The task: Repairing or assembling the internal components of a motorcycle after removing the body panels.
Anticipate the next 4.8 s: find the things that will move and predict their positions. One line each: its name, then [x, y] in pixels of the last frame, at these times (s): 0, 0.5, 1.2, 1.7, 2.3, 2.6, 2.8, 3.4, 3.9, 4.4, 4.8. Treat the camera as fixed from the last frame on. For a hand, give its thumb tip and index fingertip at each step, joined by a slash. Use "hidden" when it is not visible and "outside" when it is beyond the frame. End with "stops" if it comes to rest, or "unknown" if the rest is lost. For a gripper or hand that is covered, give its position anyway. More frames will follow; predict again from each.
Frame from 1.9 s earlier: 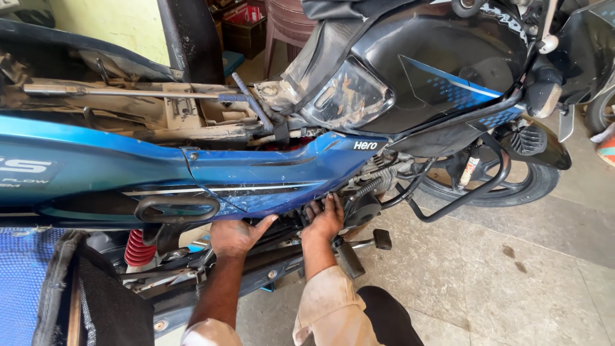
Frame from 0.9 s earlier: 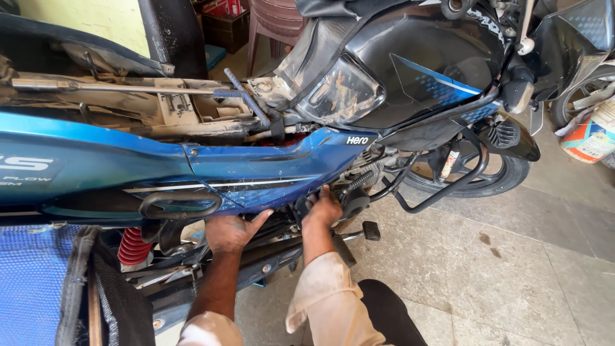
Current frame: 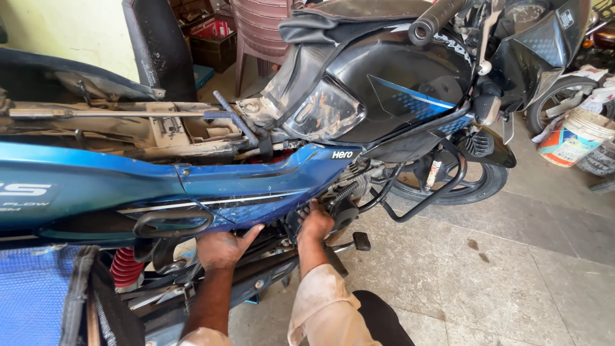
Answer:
long screwdriver with grey and magenta handle: hidden hidden hidden hidden hidden outside outside [331, 344] [364, 290] [368, 262] [367, 258]
left hand: [262, 230]/[233, 213] [263, 229]/[232, 213] [264, 228]/[234, 213] [264, 227]/[233, 213] [261, 229]/[229, 243] [264, 235]/[224, 230] [266, 240]/[223, 229] [267, 224]/[229, 209] [306, 246]/[308, 246] [318, 214]/[320, 212] [316, 214]/[319, 211]
right hand: [314, 199]/[310, 201] [314, 203]/[313, 200] [316, 199]/[311, 201] [314, 200]/[312, 198] [324, 213]/[314, 221] [318, 312]/[320, 325] outside outside [389, 339]/[384, 317] [382, 312]/[383, 283] [382, 309]/[381, 279]

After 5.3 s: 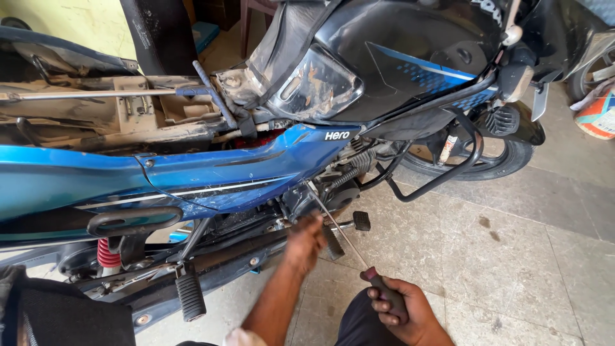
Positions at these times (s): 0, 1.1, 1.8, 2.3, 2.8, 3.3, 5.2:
long screwdriver with grey and magenta handle: [357, 253] [362, 274] [356, 270] [350, 274] [352, 273] [357, 271] [289, 282]
left hand: [324, 217]/[328, 215] [342, 225]/[346, 234] [329, 213]/[336, 222] [322, 210]/[333, 217] [318, 203]/[328, 209] [315, 202]/[327, 208] [236, 191]/[235, 186]
right hand: [386, 282]/[368, 280] [374, 305]/[383, 278] [381, 299]/[371, 294] [386, 295]/[364, 287] [390, 292]/[364, 295] [394, 292]/[370, 294] [341, 310]/[330, 293]

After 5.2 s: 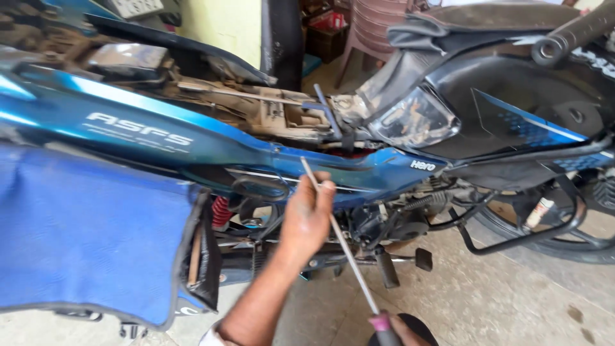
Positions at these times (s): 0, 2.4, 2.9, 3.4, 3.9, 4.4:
long screwdriver with grey and magenta handle: [357, 271] [325, 218] [328, 216] [329, 216] [326, 214] [317, 214]
left hand: [329, 184]/[327, 182] [315, 201]/[329, 215] [311, 196]/[330, 203] [319, 199]/[338, 206] [314, 193]/[324, 206] [305, 187]/[319, 206]

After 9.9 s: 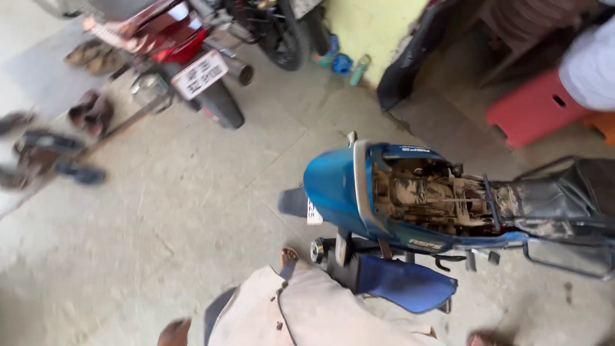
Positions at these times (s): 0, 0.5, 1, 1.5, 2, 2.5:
left hand: [192, 310]/[189, 312] [189, 196]/[185, 200] [252, 119]/[254, 122] [318, 74]/[321, 79] [418, 63]/[414, 69] [487, 107]/[485, 111]

